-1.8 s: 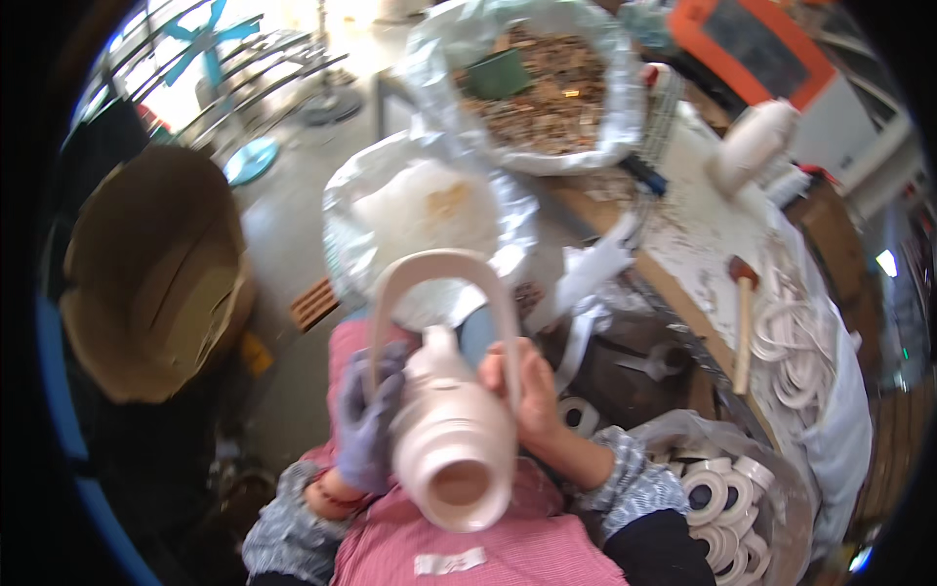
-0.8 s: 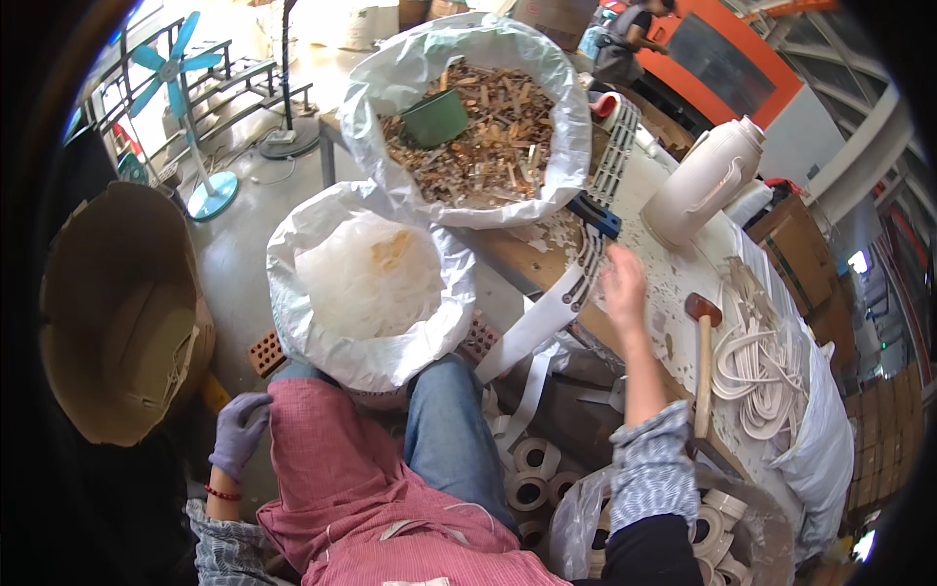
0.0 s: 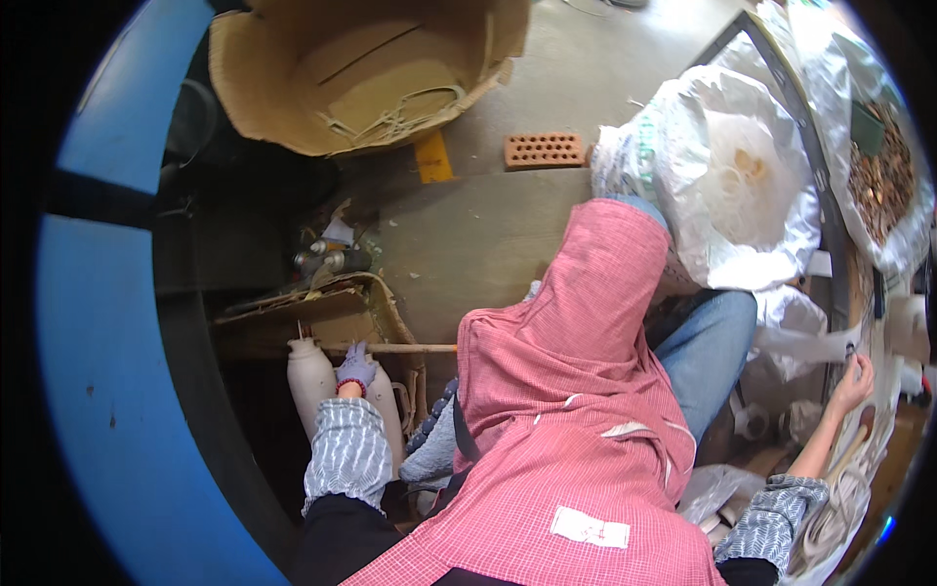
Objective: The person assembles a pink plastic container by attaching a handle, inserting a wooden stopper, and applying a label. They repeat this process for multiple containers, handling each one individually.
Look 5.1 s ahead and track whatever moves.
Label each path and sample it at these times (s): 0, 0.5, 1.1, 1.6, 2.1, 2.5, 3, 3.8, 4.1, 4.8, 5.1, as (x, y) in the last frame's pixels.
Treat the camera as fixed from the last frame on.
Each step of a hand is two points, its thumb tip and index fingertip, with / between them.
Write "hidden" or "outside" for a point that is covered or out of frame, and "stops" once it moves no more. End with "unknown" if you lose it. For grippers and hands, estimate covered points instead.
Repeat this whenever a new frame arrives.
pink plastic thermos body: (381, 410) (367, 352) (738, 213) (682, 301) (686, 298) (688, 303) (680, 312) (697, 194) outside (801, 269) (784, 272)
narrow black label sticker: (851, 352) (794, 318) (758, 344) (701, 286) (689, 285) (700, 286) (643, 346) hidden hidden hidden hidden
translucent white sealing ring: hidden hidden hidden hidden hidden hidden hidden (731, 189) (766, 247) (870, 321) (821, 323)
left hand: (370, 363)/(363, 344) (343, 323)/(333, 317) (799, 34)/(750, 4) (714, 165)/(706, 141) (696, 219)/(711, 188) (685, 277)/(722, 195) (701, 239)/(709, 158) (585, 101)/(525, 115) unknown
right hand: (857, 360)/(867, 353) (804, 330)/(806, 326) (779, 343)/(779, 340) (720, 284)/(718, 285) (709, 287)/(710, 288) (717, 288)/(714, 290) (726, 277)/(729, 270) (725, 190)/(726, 185) (765, 249)/(754, 257) (856, 334)/(861, 319) (817, 341)/(818, 332)

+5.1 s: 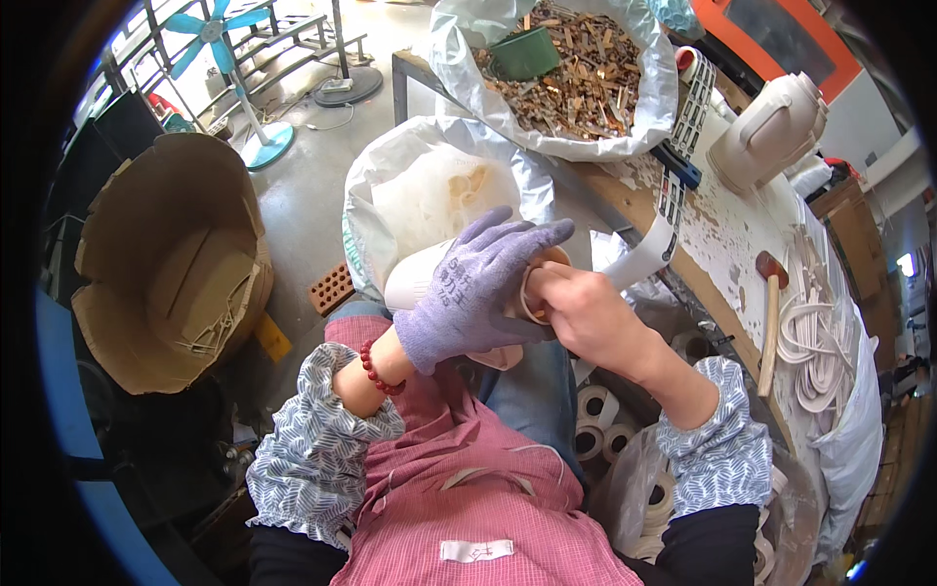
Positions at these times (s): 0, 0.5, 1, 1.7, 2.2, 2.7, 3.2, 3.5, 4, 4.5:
pink plastic thermos body: (454, 286) (486, 299) (427, 393) (471, 431) (455, 441) (453, 439) (455, 441) (465, 439) (470, 439) (477, 417)
small copper-colored handle insert: hidden hidden hidden (501, 217) (417, 357) (434, 355) (453, 372) (434, 367) (436, 367) hidden
left hand: (540, 325)/(567, 229) (551, 340)/(594, 266) (291, 400)/(297, 379) (435, 379)/(429, 346) (421, 374)/(431, 351) (444, 379)/(431, 355) (428, 378)/(420, 327) (424, 389)/(433, 362) (423, 388)/(434, 365) (446, 411)/(442, 375)
right hand: (544, 306)/(535, 300) (549, 334)/(533, 326) (614, 180)/(606, 173) (511, 223)/(511, 218) (446, 375)/(416, 355) (455, 358)/(439, 344) (461, 380)/(452, 366) (455, 367)/(449, 355) (462, 373)/(451, 359) (570, 119)/(573, 116)

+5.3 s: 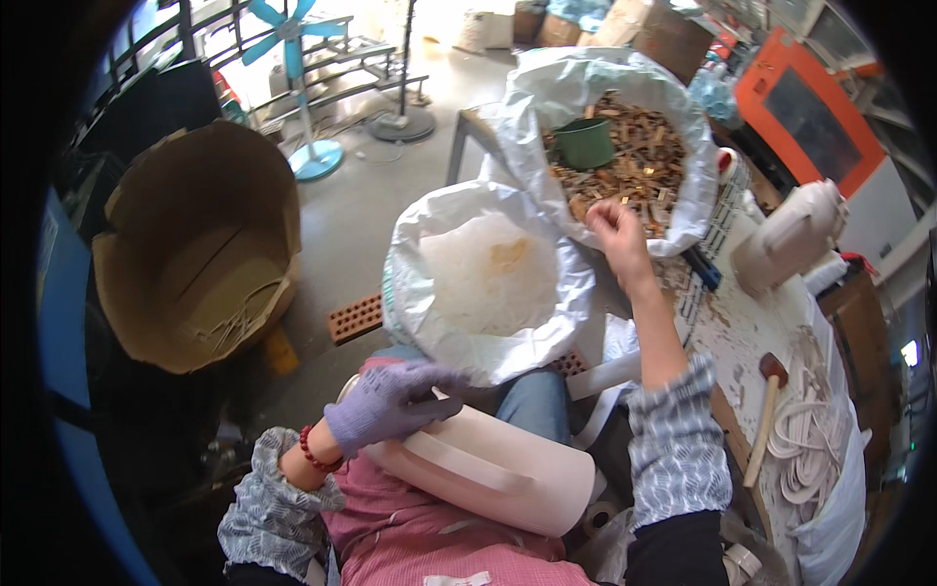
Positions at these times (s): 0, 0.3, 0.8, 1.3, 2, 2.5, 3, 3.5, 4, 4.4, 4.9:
pink plastic thermos body: (476, 466) (471, 472) (446, 458) (441, 465) (556, 507) (539, 433) (388, 353) (435, 401) (444, 467) (509, 457) (589, 541)
small copper-colored handle insert: hidden hidden hidden hidden hidden (543, 345) (329, 286) (381, 332) hidden hidden hidden
small copper-colored handle insert: (593, 217) (471, 417) (434, 496) (425, 502) hidden hidden hidden hidden hidden (582, 436) hidden
round pink base cap: hidden hidden hidden hidden (727, 565) outside (514, 546) (614, 409) (622, 510) hidden hidden
left hand: (448, 414)/(458, 387) (455, 424)/(468, 403) (417, 517)/(418, 478) (410, 521)/(409, 486) (456, 453)/(480, 399) (427, 357)/(435, 347) (253, 359)/(275, 361) (289, 395)/(307, 390) (411, 557)/(447, 555) (406, 476)/(421, 406) outside/(584, 581)
right hand: (585, 214)/(584, 214) (479, 435)/(471, 422) (453, 510)/(447, 497) (441, 518)/(440, 507) (595, 503)/(594, 476) outside (517, 561)/(508, 537) (560, 421)/(577, 385) (505, 411)/(489, 413) (758, 430)/(764, 418) (786, 444)/(789, 437)

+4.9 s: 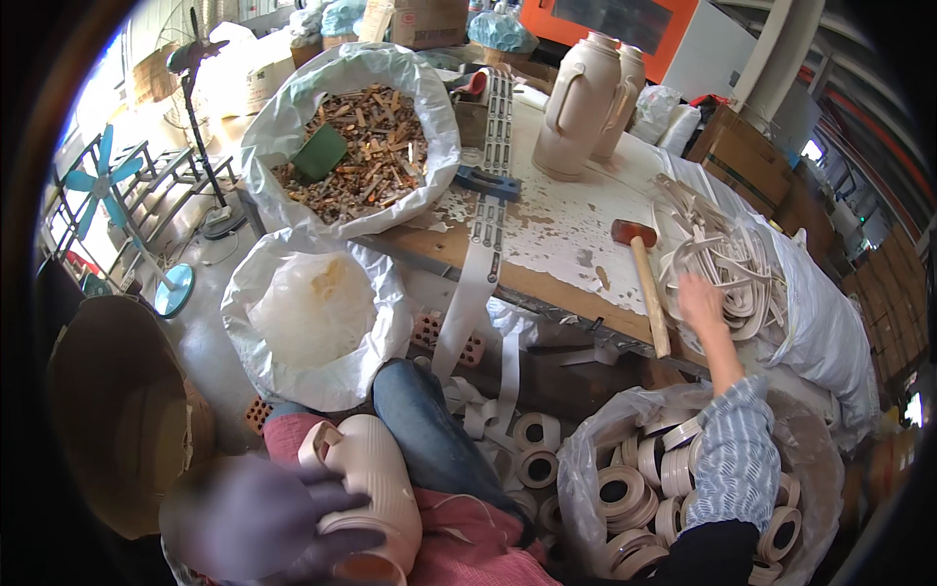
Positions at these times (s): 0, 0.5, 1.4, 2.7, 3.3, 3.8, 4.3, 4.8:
pink plastic thermos body: (366, 498) (350, 510) (367, 512) (602, 139) hidden hidden (547, 104) (547, 104)
pink plastic thermos body: outside outside outside outside outside outside outside (294, 450)
pink U-shaped carry handle: (710, 286) (376, 350) (240, 426) (624, 160) hidden hidden hidden (547, 111)
narrow black label sticker: hidden hidden hidden hidden hidden hidden (376, 386) (312, 451)
left hand: (384, 579)/(372, 538) (337, 469)/(338, 440) (325, 487)/(334, 487) (300, 468)/(299, 453) outside outside outside (234, 363)/(227, 357)
right hand: (682, 289)/(682, 281) (426, 404)/(432, 331) (386, 445)/(370, 431) (623, 137)/(651, 120) (558, 245)/(559, 238) (556, 267)/(557, 258) (394, 382)/(392, 375) (328, 432)/(327, 421)

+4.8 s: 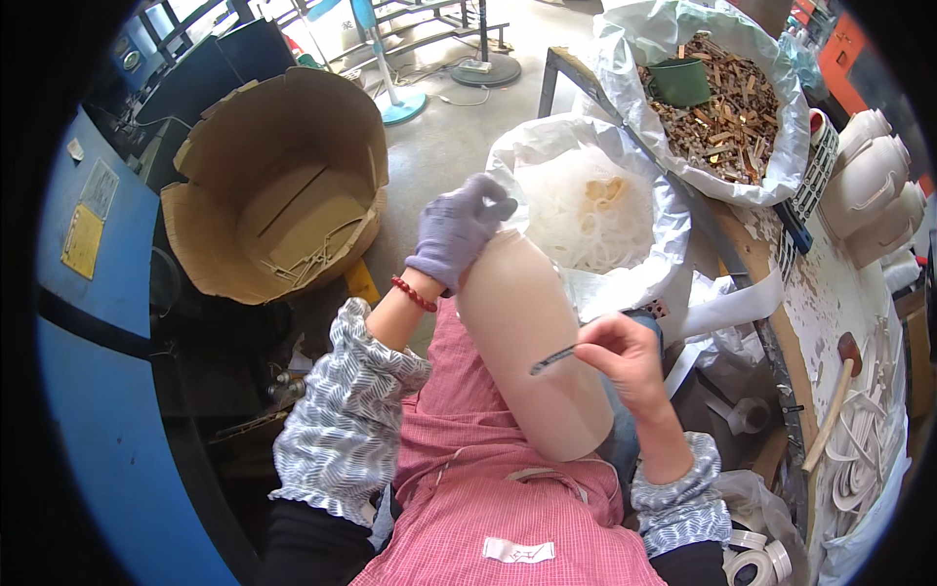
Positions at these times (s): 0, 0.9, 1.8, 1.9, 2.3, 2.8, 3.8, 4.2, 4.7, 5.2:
pink plastic thermos body: (533, 344) (520, 326) (549, 325) (549, 325) (549, 325) (549, 325) (538, 327) (423, 304) (373, 310) (199, 163)
narrow black label sticker: (553, 359) (529, 307) (545, 272) (545, 272) (545, 272) (545, 272) (520, 315) hidden hidden hidden
left hand: (507, 209)/(500, 196) (512, 300)/(507, 224) (617, 436)/(641, 379) (627, 483)/(650, 425) (620, 503)/(639, 480) (663, 403)/(665, 395) (513, 192)/(501, 209) (321, 249)/(303, 186) (280, 298)/(274, 296) (215, 181)/(202, 148)
right hand: (578, 349)/(586, 338) (552, 299)/(557, 297) (701, 213)/(695, 212) (717, 213)/(712, 213) (712, 202)/(705, 202) (659, 215)/(655, 219) (586, 261)/(594, 249) (492, 384)/(514, 349) (604, 252)/(610, 245) (654, 280)/(651, 284)

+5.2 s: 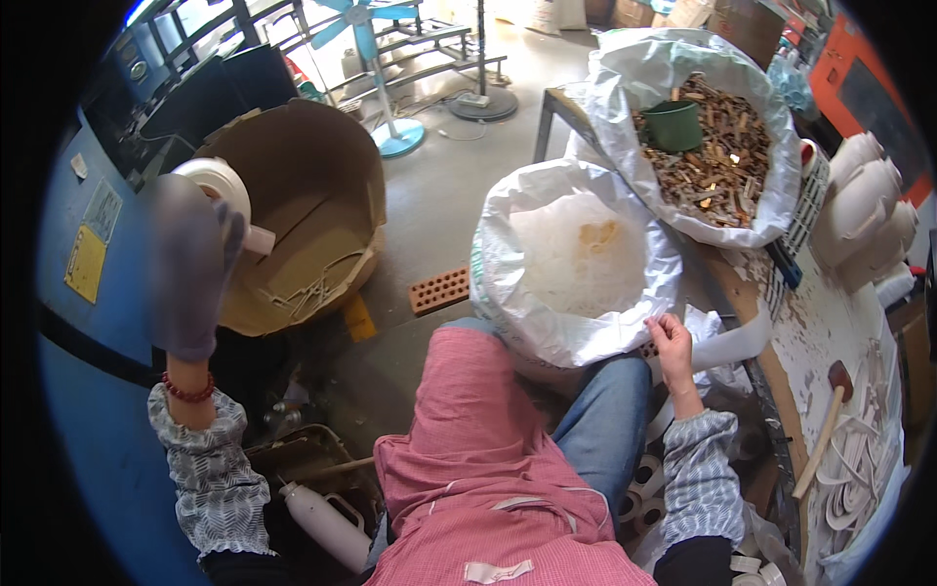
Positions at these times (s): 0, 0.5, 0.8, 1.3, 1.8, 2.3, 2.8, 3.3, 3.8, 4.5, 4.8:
pink plastic thermos body: (217, 205) (614, 332) (615, 327) (598, 334) (624, 345) (530, 383) (569, 451) (549, 472) (545, 471) (557, 422) (546, 435)
translucent white sealing ring: (653, 328) (739, 356) (695, 336) hidden hidden hidden hidden hidden hidden hidden hidden
small copper-colored handle insert: hidden hidden hidden hidden hidden hidden (637, 250) (572, 404) (549, 401) hidden hidden
small copper-colored handle insert: hidden hidden hidden hidden hidden hidden hidden hidden hidden (724, 202) (621, 290)
left hand: (233, 227)/(222, 200) (662, 372)/(697, 312) (662, 377)/(704, 293) (650, 387)/(696, 327) (659, 416)/(719, 377) (385, 302)/(391, 277) (533, 414)/(539, 381) (543, 421)/(559, 399) (540, 418)/(552, 400) (512, 452)/(534, 421) (512, 437)/(538, 400)
right hand: (651, 322)/(648, 327) (752, 361)/(734, 351) (682, 353)/(684, 332) (651, 371)/(645, 359) (658, 409)/(654, 406) (732, 187)/(723, 176) (656, 272)/(652, 249) (590, 418)/(587, 401) (578, 411)/(572, 396) (727, 194)/(730, 190) (637, 296)/(630, 297)

